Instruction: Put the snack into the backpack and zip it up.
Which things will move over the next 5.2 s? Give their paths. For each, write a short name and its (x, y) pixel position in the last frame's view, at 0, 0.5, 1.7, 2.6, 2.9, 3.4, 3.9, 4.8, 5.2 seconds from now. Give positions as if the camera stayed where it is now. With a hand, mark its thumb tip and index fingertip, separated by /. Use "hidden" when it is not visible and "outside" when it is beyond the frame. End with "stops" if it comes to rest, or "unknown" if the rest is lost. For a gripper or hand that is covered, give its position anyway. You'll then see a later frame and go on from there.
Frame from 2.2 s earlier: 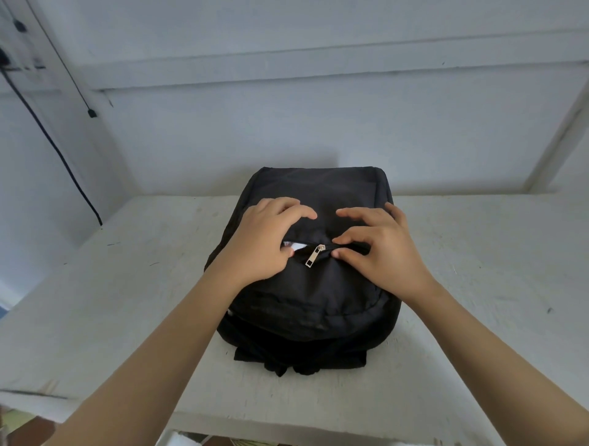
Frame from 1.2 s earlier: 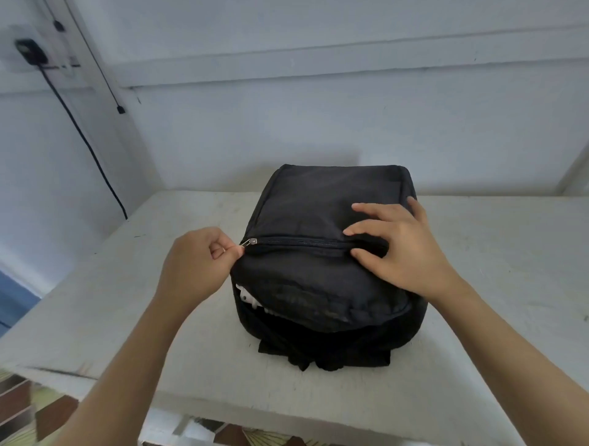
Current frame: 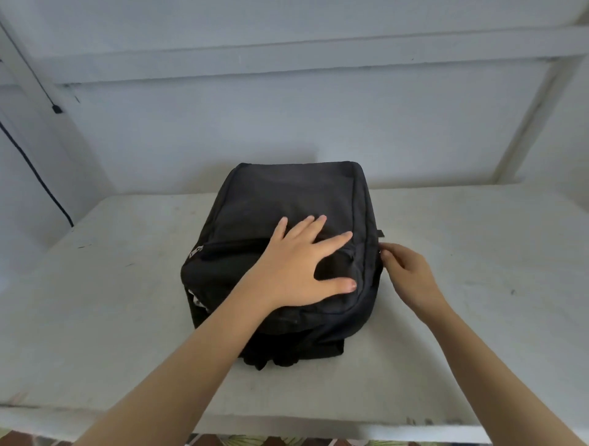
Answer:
black backpack: (285, 257) (289, 258) (307, 261) (304, 262) (303, 263) (304, 259) (301, 256) (284, 260) (282, 259)
left hand: (351, 277)/(352, 226) (353, 291)/(349, 240) (358, 342)/(341, 362) (309, 365)/(307, 375) (270, 374)/(269, 379) (262, 370)/(257, 385) (192, 354)/(186, 368) (158, 307)/(145, 321) (167, 262)/(157, 272)
right hand: (385, 250)/(370, 246) (389, 281)/(405, 299) (384, 332)/(362, 331) (340, 322)/(339, 322) (337, 332)/(333, 328) (287, 335)/(275, 328) (268, 345)/(255, 324) (235, 330)/(220, 309) (238, 337)/(223, 313)

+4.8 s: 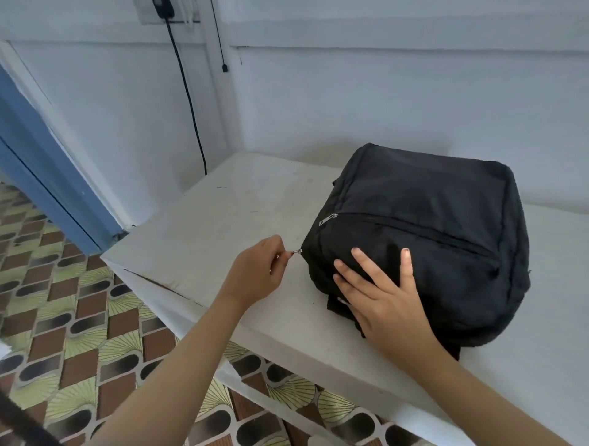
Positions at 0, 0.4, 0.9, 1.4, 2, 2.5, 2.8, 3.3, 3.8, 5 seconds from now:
black backpack: (416, 245) (413, 244) (407, 245) (399, 246) (408, 242) (417, 192) (465, 112) (462, 92) (454, 99) (445, 112)
left hand: (286, 252)/(275, 260) (295, 217)/(286, 223) (305, 207)/(303, 207) (345, 321)/(375, 289) (366, 306)/(391, 287) (372, 200)/(417, 186) (436, 20)/outside outside (417, 76)/(394, 10) (400, 128)/(390, 86)
right hand: (351, 294)/(339, 271) (353, 301)/(346, 275) (361, 308)/(353, 280) (415, 348)/(427, 294) (456, 320)/(418, 306) (511, 219)/(458, 206) outside (525, 76)/outside (524, 75)/outside (489, 138)/(532, 94)

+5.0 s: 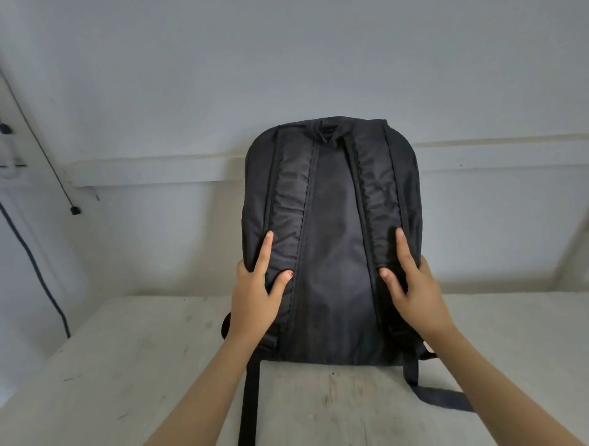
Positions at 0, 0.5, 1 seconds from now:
left hand: (291, 269)/(267, 231) (278, 313)/(234, 272) outside/(255, 409)
right hand: (381, 267)/(402, 226) (402, 304)/(420, 271) outside

